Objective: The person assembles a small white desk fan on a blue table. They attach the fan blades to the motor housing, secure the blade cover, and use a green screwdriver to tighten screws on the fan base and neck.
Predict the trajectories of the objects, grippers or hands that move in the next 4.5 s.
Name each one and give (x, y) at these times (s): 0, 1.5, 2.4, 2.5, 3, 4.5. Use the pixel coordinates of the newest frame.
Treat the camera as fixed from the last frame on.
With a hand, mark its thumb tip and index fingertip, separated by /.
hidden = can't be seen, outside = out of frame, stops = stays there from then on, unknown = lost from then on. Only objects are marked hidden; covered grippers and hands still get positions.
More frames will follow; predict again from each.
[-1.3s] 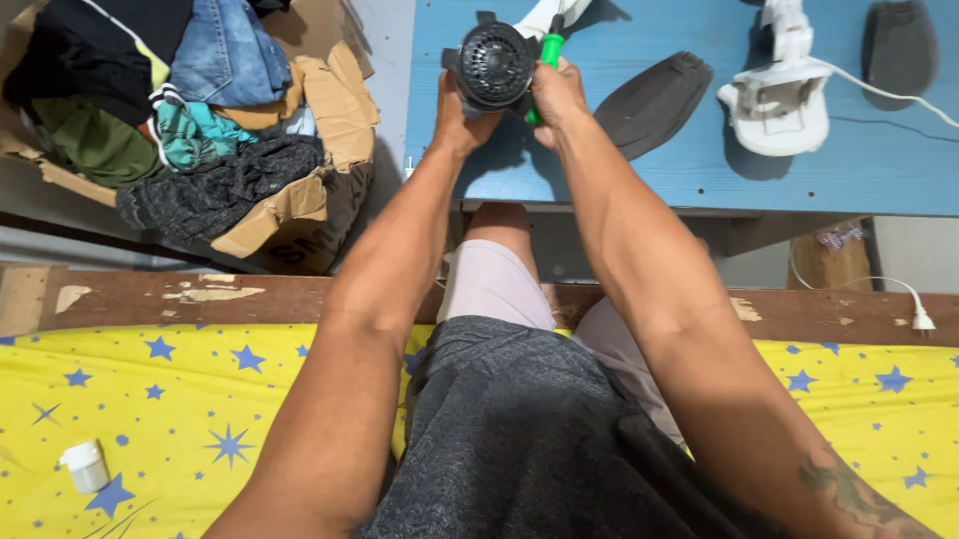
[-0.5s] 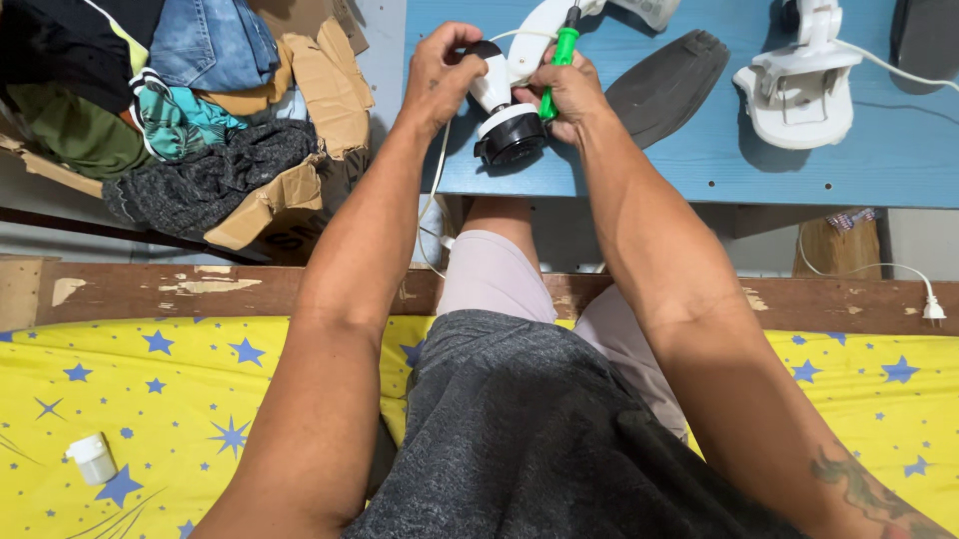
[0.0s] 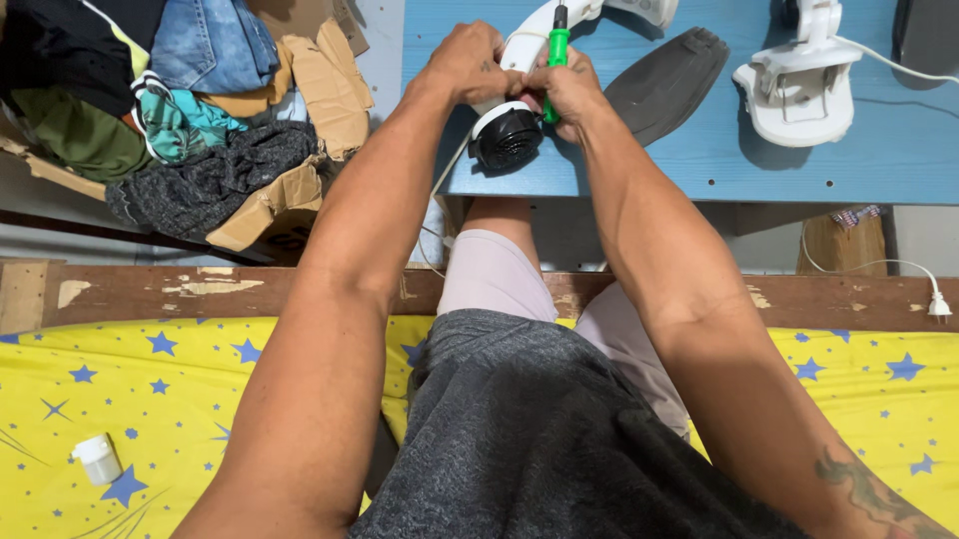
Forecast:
white desk fan with black motor: (506, 85) (514, 86) (482, 2) (478, 4) (480, 0) (486, 6)
green screwdriver: (557, 48) (570, 37) (574, 24) (570, 28) (554, 41) (550, 42)
left hand: (517, 86)/(497, 70) (477, 105)/(523, 60) (492, 40)/(479, 17) (488, 34)/(475, 13) (488, 27)/(472, 5) (493, 38)/(475, 2)
right hand: (524, 77)/(538, 61) (536, 56)/(533, 57) (577, 41)/(583, 20) (575, 44)/(580, 30) (560, 49)/(561, 41) (568, 36)/(555, 43)

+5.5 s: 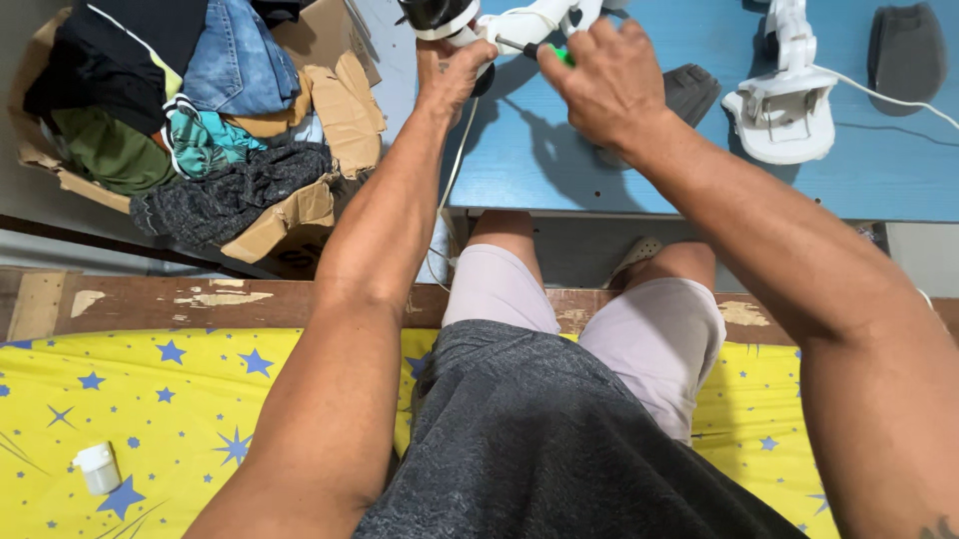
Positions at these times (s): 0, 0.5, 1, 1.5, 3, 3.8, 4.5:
green screwdriver: (554, 54) (534, 47) (534, 46) (543, 50) (541, 49) (539, 54) (543, 66)
right hand: (563, 77)/(560, 53) (557, 74)/(552, 49) (558, 67)/(556, 51) (555, 41)/(553, 56) (551, 58)/(555, 66) (550, 71)/(553, 53) (555, 66)/(545, 74)

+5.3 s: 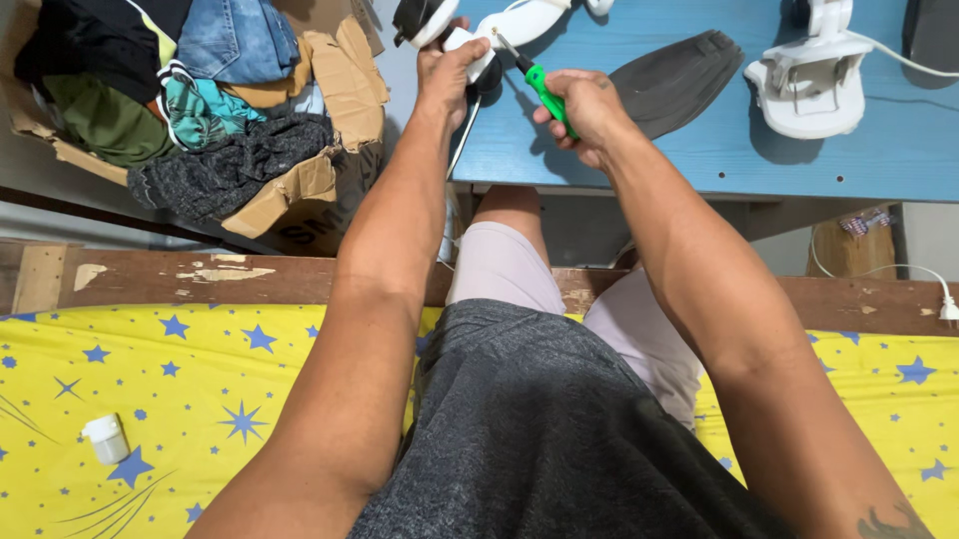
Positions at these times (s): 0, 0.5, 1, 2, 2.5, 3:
white desk fan with black motor: (482, 36) (501, 45) (520, 36) (520, 47) (538, 27) (517, 26)
green screwdriver: (539, 82) (557, 93) (567, 91) (612, 49) (651, 18) (681, 4)
left hand: (481, 43)/(468, 23) (509, 61)/(464, 54) (510, 67)/(503, 36) (573, 19)/(550, 0) (601, 10)/outside (612, 25)/(601, 16)
right hand: (552, 79)/(541, 84) (572, 95)/(558, 97) (580, 90)/(568, 98) (614, 52)/(603, 58) (662, 20)/(654, 18) (684, 10)/outside

